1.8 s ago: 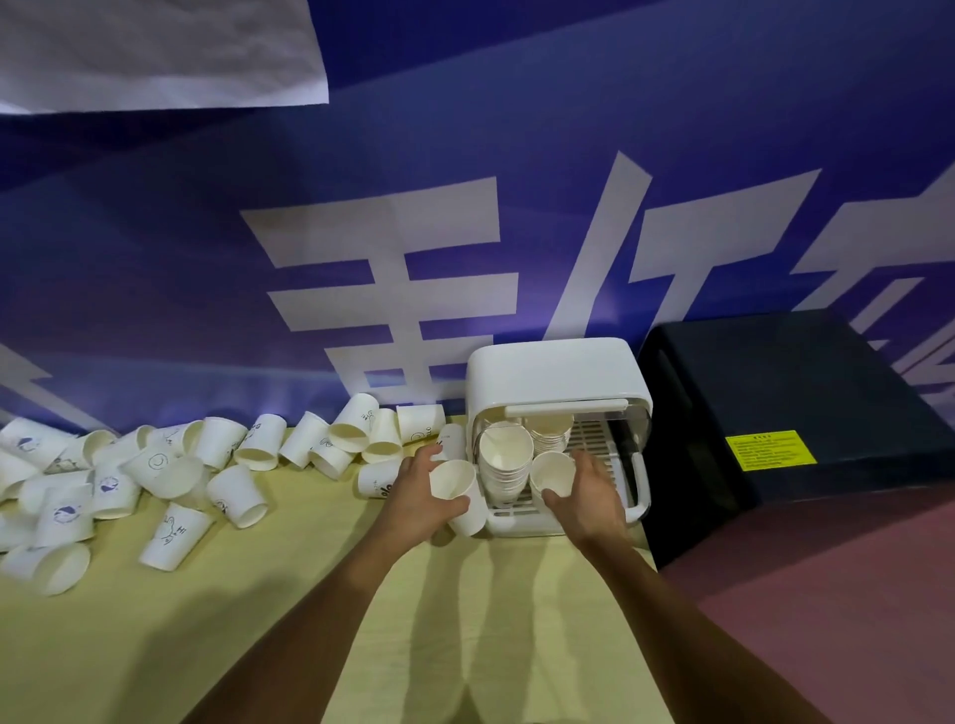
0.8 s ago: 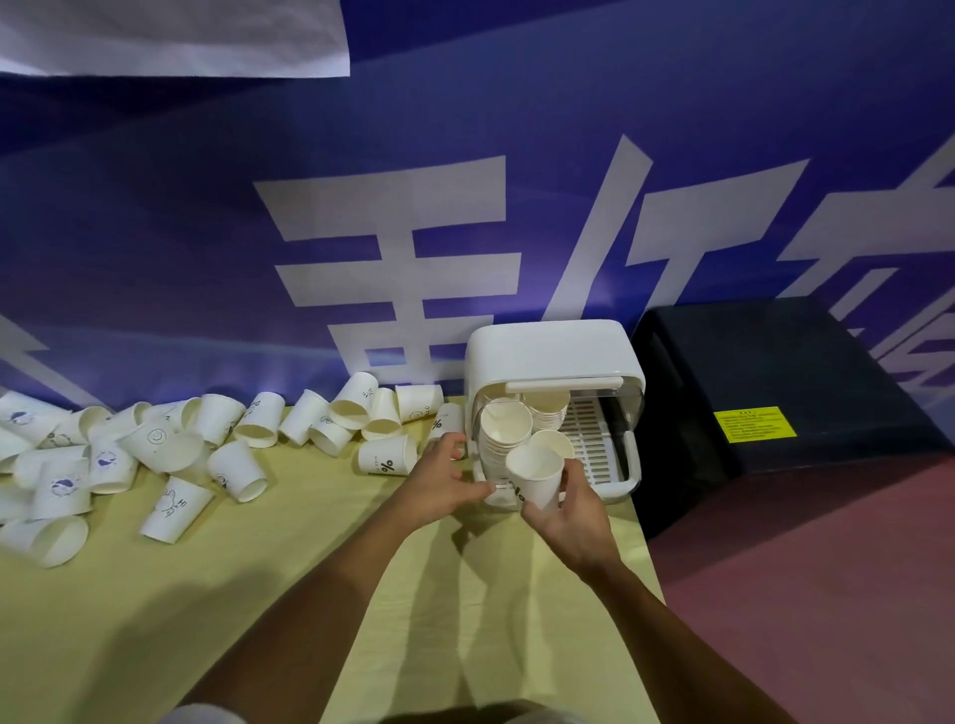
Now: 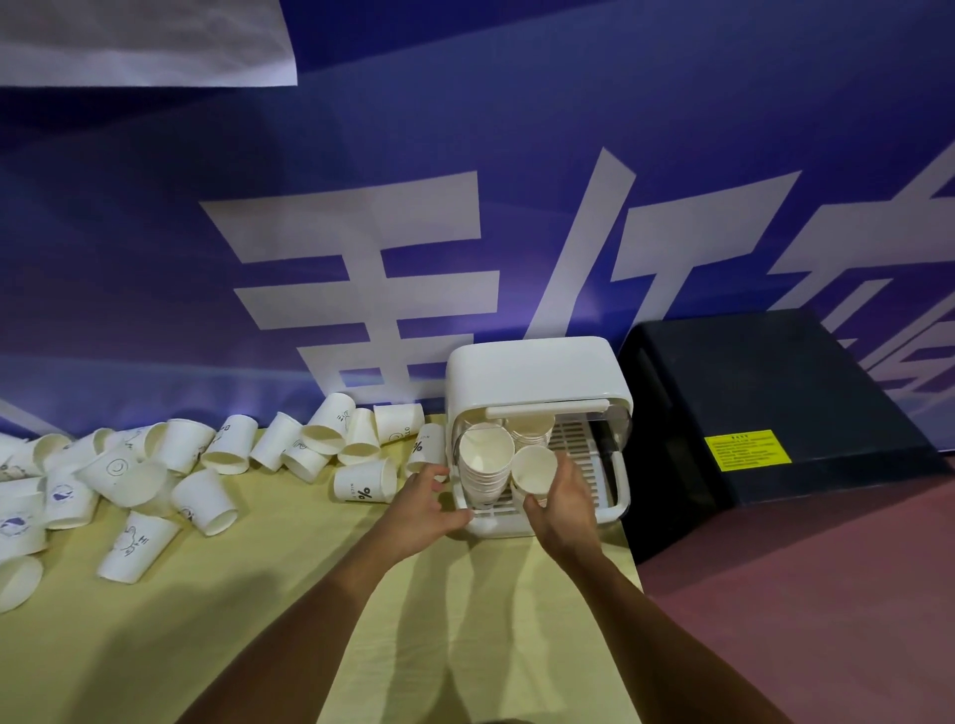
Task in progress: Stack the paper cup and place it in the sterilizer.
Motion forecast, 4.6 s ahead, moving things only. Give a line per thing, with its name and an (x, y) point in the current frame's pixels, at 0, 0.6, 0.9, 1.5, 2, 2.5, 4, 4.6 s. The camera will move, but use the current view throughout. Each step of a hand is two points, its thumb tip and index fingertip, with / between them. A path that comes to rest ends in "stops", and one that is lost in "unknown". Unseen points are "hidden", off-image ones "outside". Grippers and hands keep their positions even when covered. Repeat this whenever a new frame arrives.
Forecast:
paper cup with blue whale logo: (18, 525) (18, 525) (18, 525) (18, 525) (18, 525) (18, 515) (233, 521) (392, 528)
white paper cup with small logo: (15, 582) (15, 582) (15, 582) (15, 582) (15, 582) (10, 579) (141, 572) (331, 515)
left hand: (475, 513)/(450, 469) (435, 532)/(414, 499) (270, 598)/(268, 582) outside outside outside (111, 620)/(122, 561) (315, 565)/(305, 506)
right hand: (528, 498)/(553, 459) (465, 526)/(453, 504) (310, 605)/(309, 551) outside/(19, 639) outside outside/(30, 488) (209, 546)/(261, 510) (370, 548)/(421, 545)

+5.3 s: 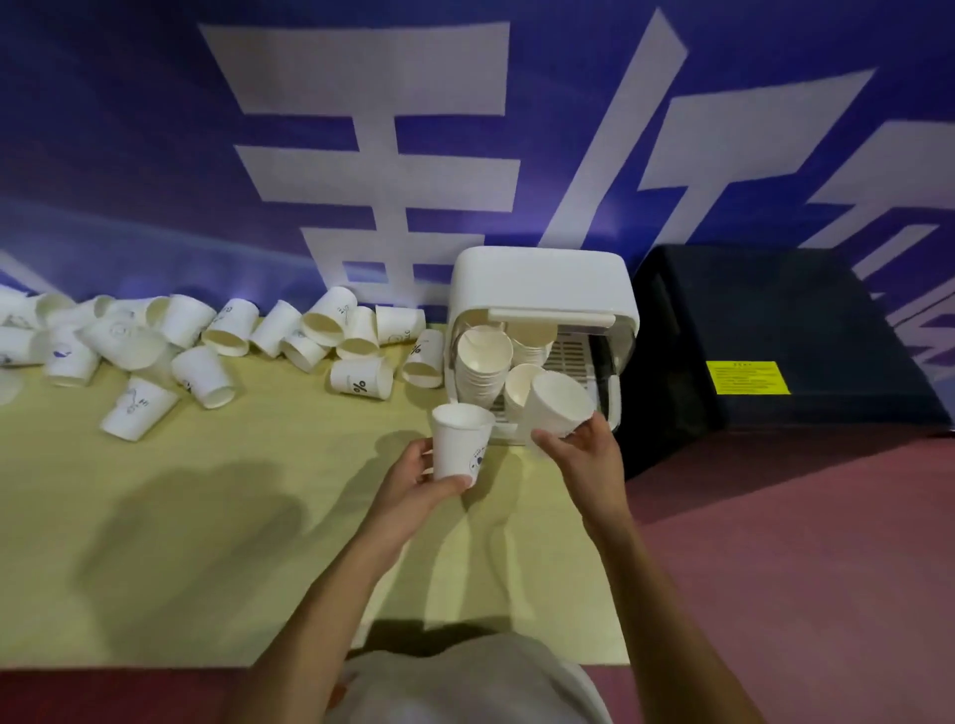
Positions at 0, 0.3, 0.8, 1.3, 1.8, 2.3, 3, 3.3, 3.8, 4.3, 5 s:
paper cup with blue whale logo: (555, 408) (550, 371) (529, 382) hidden hidden hidden hidden hidden hidden hidden hidden
white paper cup with small logo: (460, 442) (455, 431) (471, 415) (525, 390) (536, 370) (529, 383) stops
paper cup with percent sign: (425, 358) (425, 358) (425, 358) (425, 358) (425, 358) (425, 358) (423, 345) (411, 359) (380, 349) (431, 356) (597, 375)
paper cup with percent sign: (361, 379) (361, 379) (361, 379) (361, 379) (361, 379) (361, 379) (364, 375) (369, 385) (338, 377) (375, 376) (501, 415)
left hand: (472, 482)/(447, 446) (464, 469)/(439, 431) (474, 449)/(455, 411) (498, 448)/(482, 410) (483, 446)/(473, 421) (453, 446)/(443, 424) (362, 385)/(357, 355) (368, 397)/(364, 368) (340, 403)/(323, 366) (389, 402)/(361, 367) (505, 449)/(492, 400)
right hand: (532, 436)/(557, 408) (528, 393)/(561, 371) (524, 399)/(561, 378) (521, 396)/(544, 372) (517, 378)/(554, 353) (488, 400)/(507, 378) (386, 362)/(412, 344) (385, 379)/(397, 346) (368, 363)/(383, 327) (410, 377)/(442, 338) (577, 389)/(620, 356)

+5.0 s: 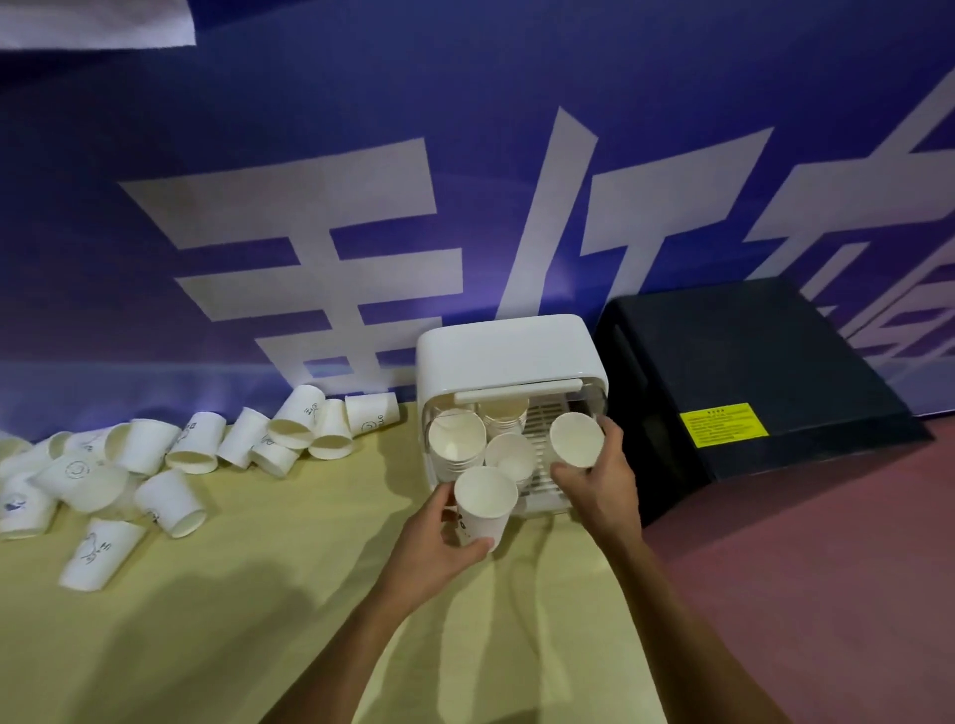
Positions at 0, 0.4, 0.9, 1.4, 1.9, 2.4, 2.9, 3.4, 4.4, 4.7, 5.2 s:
paper cup with percent sign: (483, 505) (513, 512) (512, 502) (569, 453) (558, 450) (555, 444) (548, 425) stops
paper cup with blue whale logo: (170, 503) (170, 503) (170, 503) (170, 503) (170, 503) (170, 503) (170, 503) (170, 503) (160, 503) (175, 504) (195, 509)
paper cup with rabbit drawing: (100, 554) (100, 554) (100, 554) (100, 554) (100, 554) (100, 554) (100, 554) (100, 554) (100, 549) (118, 543) (145, 554)
left hand: (493, 543)/(472, 489) (516, 548)/(504, 490) (523, 533)/(504, 473) (523, 533)/(506, 492) (514, 520)/(506, 491) (517, 515)/(504, 485) (496, 520)/(483, 489) (427, 519)/(415, 487) (74, 586)/(51, 564) (99, 570)/(80, 552) (115, 576)/(109, 560)
right hand: (556, 464)/(594, 420) (555, 478)/(576, 430) (551, 463)/(555, 452) (552, 458)/(585, 423) (540, 468)/(571, 428) (537, 461)/(569, 426) (531, 443)/(567, 412) (481, 508)/(484, 483) (132, 532)/(170, 497) (150, 531)/(185, 501) (163, 538)/(207, 493)

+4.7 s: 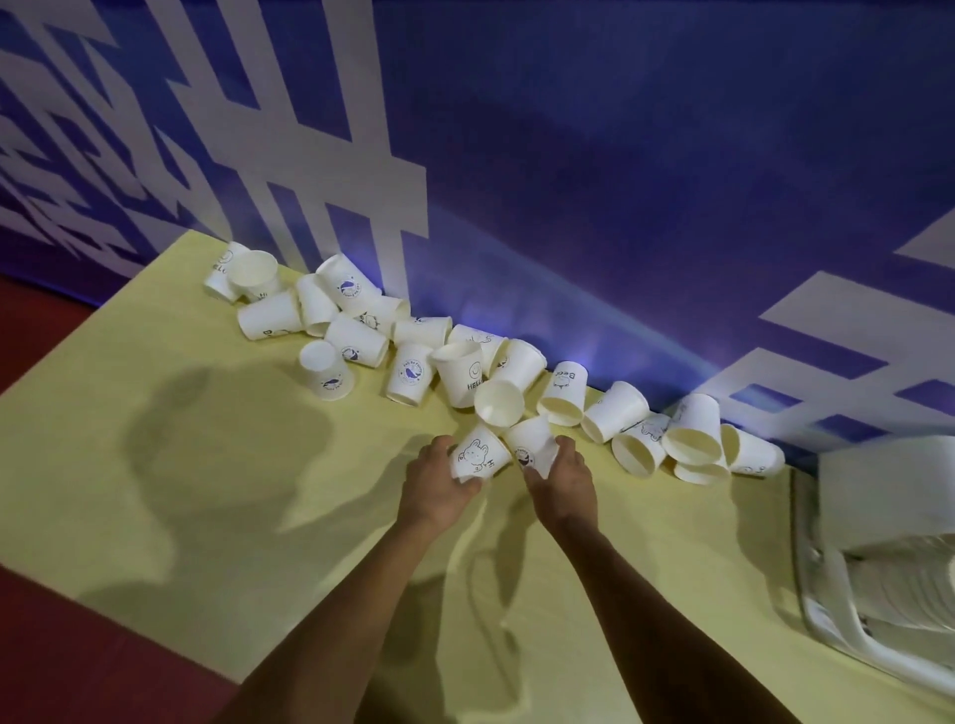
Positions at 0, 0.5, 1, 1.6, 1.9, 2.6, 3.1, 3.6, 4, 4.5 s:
paper cup with blue whale logo: (533, 445) (597, 481) (842, 605) outside outside outside outside hidden hidden hidden
paper cup with rabbit drawing: (477, 455) (523, 494) (763, 579) outside outside outside outside outside outside outside
left hand: (480, 483)/(454, 450) (526, 513)/(496, 482) (769, 605)/(723, 535) outside outside/(952, 662) outside/(947, 654) outside outside outside outside
right hand: (525, 468)/(552, 452) (582, 504)/(624, 476) (805, 641)/(875, 600) outside outside outside outside outside outside outside

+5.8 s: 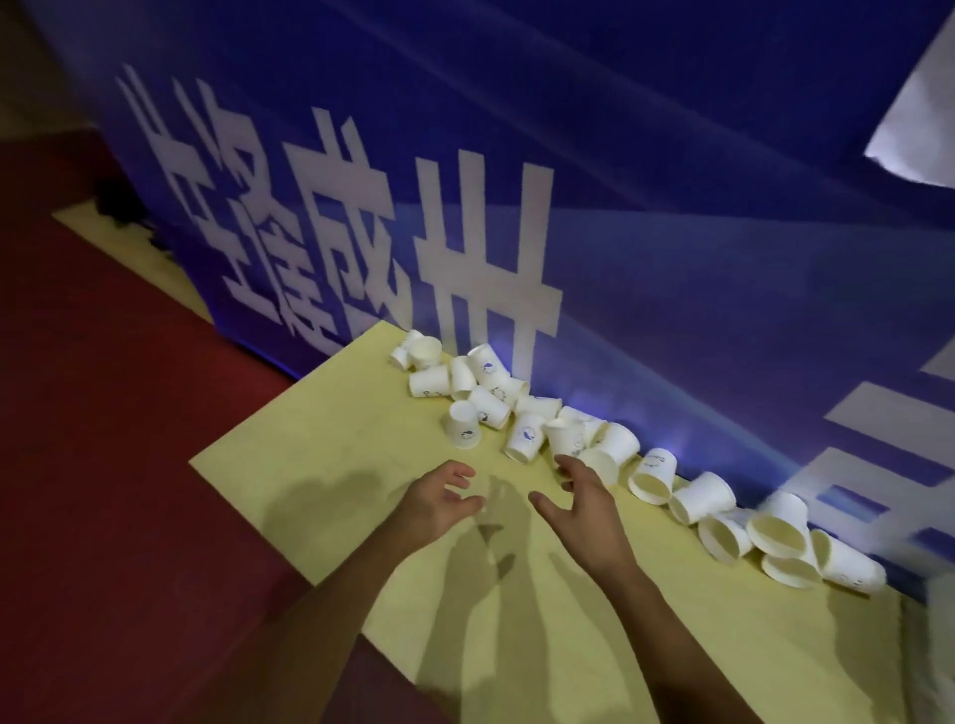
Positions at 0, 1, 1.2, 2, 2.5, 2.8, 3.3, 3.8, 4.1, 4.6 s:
white paper cup: (425, 352) (411, 332) (414, 332) (522, 387) (714, 596) outside outside outside outside outside
paper cup with HELLO smiley: (404, 351) (395, 328) (401, 329) (474, 368) (633, 567) (723, 663) outside outside outside outside
left hand: (483, 504)/(475, 482) (405, 355)/(396, 334) (412, 355)/(407, 338) (479, 387)/(473, 362) (629, 598)/(626, 576) (717, 700)/(705, 648) outside outside outside outside
right hand: (531, 494)/(557, 454) (408, 353)/(444, 337) (412, 350)/(440, 342) (508, 401)/(551, 385) (681, 607)/(743, 585) outside outside outside outside outside

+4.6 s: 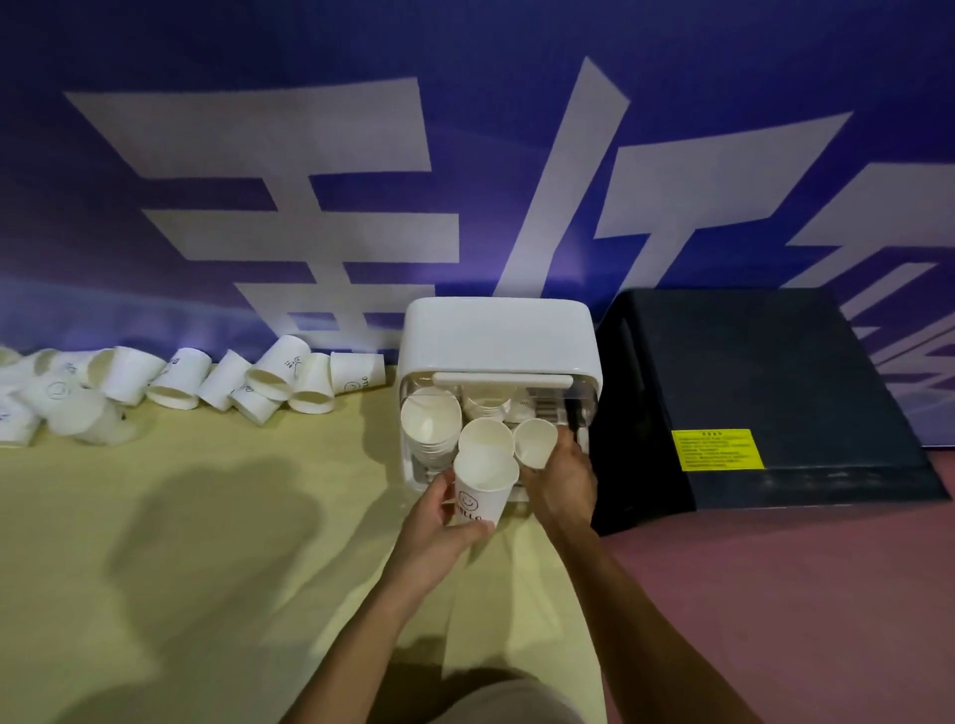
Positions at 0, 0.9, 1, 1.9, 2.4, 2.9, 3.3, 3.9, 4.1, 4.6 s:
paper cup with HELLO smiley: (483, 485) (549, 466) (575, 447) (539, 449) stops
white paper cup with black lettering: (279, 367) (279, 367) (279, 367) (279, 367) (279, 367) (279, 367) (279, 367) (261, 367) (241, 366) (298, 372)
white paper cup with black drawing: (257, 400) (257, 400) (257, 400) (257, 400) (257, 400) (257, 400) (257, 400) (246, 397) (230, 393) (248, 415)
left hand: (492, 529)/(472, 472) (514, 529)/(495, 477) (511, 529)/(490, 480) (481, 512)/(466, 479) (332, 515)/(329, 491) (218, 488)/(207, 466) (244, 426)/(226, 411) (254, 406)/(254, 411) (236, 406)/(226, 420) (230, 431)/(226, 437)
right hand: (520, 463)/(555, 436) (533, 474)/(572, 434) (551, 462)/(601, 422) (524, 467)/(552, 436) (350, 524)/(369, 486) (250, 466)/(292, 433) (286, 405)/(319, 382) (274, 392)/(261, 342) (227, 389)/(255, 340) (264, 401)/(314, 368)

